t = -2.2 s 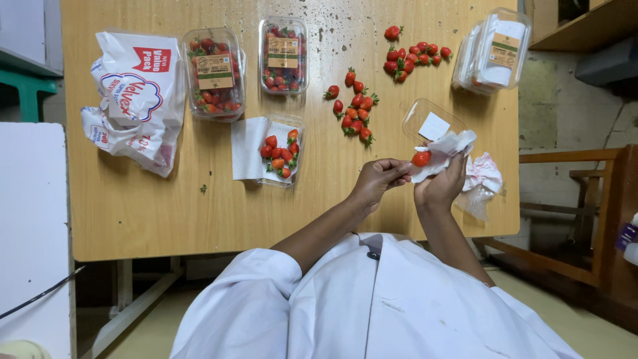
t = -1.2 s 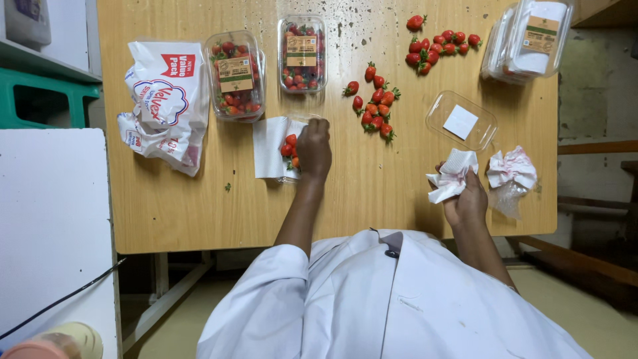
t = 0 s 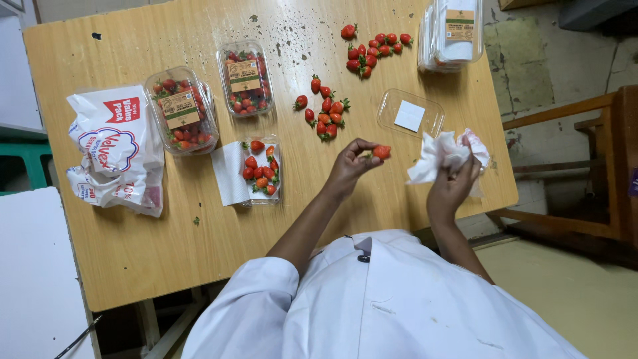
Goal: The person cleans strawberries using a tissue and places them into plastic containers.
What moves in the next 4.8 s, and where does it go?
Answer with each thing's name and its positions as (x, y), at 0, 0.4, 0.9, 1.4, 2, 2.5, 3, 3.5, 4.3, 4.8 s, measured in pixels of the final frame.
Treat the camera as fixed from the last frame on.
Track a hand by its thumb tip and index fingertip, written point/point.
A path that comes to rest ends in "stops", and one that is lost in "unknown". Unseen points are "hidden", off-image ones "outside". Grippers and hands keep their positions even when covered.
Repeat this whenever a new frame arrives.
white tissue with pink stains: (439, 157) (351, 173) (362, 175) (356, 173) (366, 172) (372, 180) (393, 173) (398, 173) (398, 153) (359, 159)
red strawberry: (381, 152) hidden hidden hidden hidden hidden (267, 155) hidden hidden hidden
red strawberry: (336, 118) (336, 118) (336, 118) (336, 118) (336, 118) (336, 118) (336, 118) (336, 118) (352, 120) (363, 139)
left hand: (379, 159)/(375, 147) (368, 175)/(366, 160) (363, 171)/(365, 162) (366, 176)/(360, 169) (368, 172)/(366, 170) (363, 172)/(360, 167) (278, 160)/(275, 157) (300, 132)/(301, 126) (341, 125)/(343, 119) (370, 165)/(365, 162)
right hand: (440, 163)/(457, 147) (366, 174)/(360, 175) (366, 177)/(357, 182) (357, 184)/(348, 184) (369, 179)/(364, 184) (379, 161)/(371, 160) (403, 160)/(397, 161) (411, 160)/(405, 157) (406, 154)/(415, 135) (371, 147)/(365, 152)

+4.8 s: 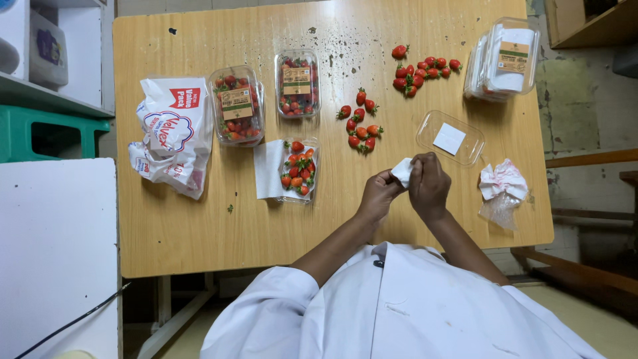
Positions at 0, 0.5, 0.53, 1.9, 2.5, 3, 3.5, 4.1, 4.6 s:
white tissue with pink stains: (403, 172) (418, 179) (419, 181) (446, 177) (402, 169) (407, 181) (418, 184) (434, 187) (445, 185)
red strawberry: (406, 154) (418, 178) (421, 180) hidden hidden hidden hidden hidden hidden
red strawberry: (370, 144) (370, 144) (370, 144) (393, 144) hidden hidden (364, 170) hidden hidden
red strawberry: (354, 141) (354, 141) (354, 141) (354, 141) (354, 141) (354, 141) (354, 141) (354, 141) (379, 145)
left hand: (408, 180)/(403, 176) (409, 177)/(408, 174) (409, 177)/(408, 173) (389, 153)/(388, 143) (398, 174)/(407, 170) (402, 185)/(410, 188) (372, 178)/(366, 163) (332, 145)/(329, 138) (380, 148)/(375, 138)
right hand: (417, 162)/(410, 166) (437, 158)/(421, 169) (442, 158)/(424, 168) (460, 177)/(469, 172) (412, 174)/(402, 173) (412, 179)/(402, 177) (427, 173)/(416, 171) (453, 177)/(444, 172) (455, 181)/(455, 172)

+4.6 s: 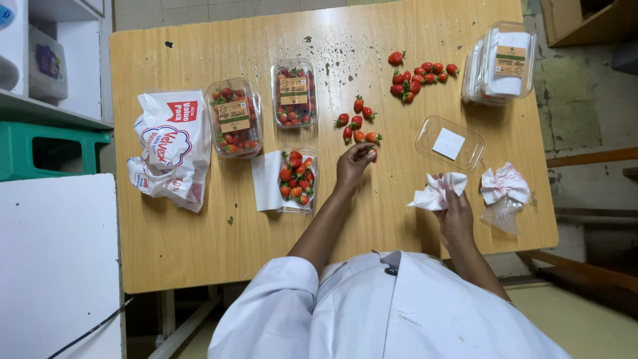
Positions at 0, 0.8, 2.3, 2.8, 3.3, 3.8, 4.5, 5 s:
white tissue with pink stains: (439, 191) (400, 173) (389, 169) (394, 171) (427, 185) (393, 155) (427, 165) (424, 178)
red strawberry: (372, 155) (397, 178) hidden hidden hidden hidden hidden hidden
orange-red strawberry: (372, 138) (372, 138) hidden (386, 176) hidden hidden hidden hidden
red strawberry: (343, 120) (343, 120) (343, 120) (343, 120) (360, 152) (378, 184) (363, 166) (367, 173)
left hand: (374, 155)/(369, 146) (393, 185)/(390, 184) (399, 185)/(398, 182) (377, 181)/(377, 176) (348, 128)/(347, 112) (381, 161)/(389, 162) (370, 144)/(373, 142) (372, 122)/(368, 110)
right hand: (449, 188)/(449, 178) (395, 180)/(389, 179) (388, 182)/(376, 179) (407, 164)/(400, 160) (437, 180)/(433, 171) (396, 160)/(394, 150) (436, 155)/(434, 149) (434, 171)/(428, 166)

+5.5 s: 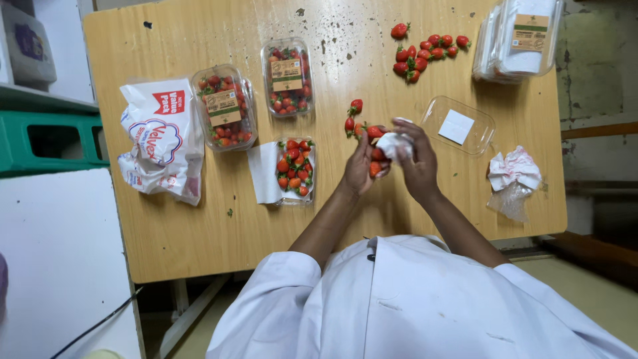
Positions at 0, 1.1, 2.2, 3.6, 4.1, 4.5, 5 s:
white tissue with pink stains: (395, 144) (388, 178) (396, 191) (478, 159) (480, 159) (482, 155) (468, 162)
red strawberry: (375, 169) (373, 212) (367, 206) hidden hidden hidden hidden
pair of red strawberries: (377, 143) (387, 194) (374, 178) hidden hidden hidden hidden
left hand: (361, 132)/(384, 134) (383, 168)/(398, 178) (366, 167)/(384, 160) (281, 171)/(285, 159) (289, 182)/(289, 171) (287, 165)/(286, 153) (268, 172)/(271, 152)
right hand: (402, 145)/(398, 131) (390, 173)/(376, 161) (391, 211)/(380, 182) (484, 160)/(478, 146) (494, 149)/(484, 142) (492, 148)/(490, 139) (474, 154)/(470, 145)

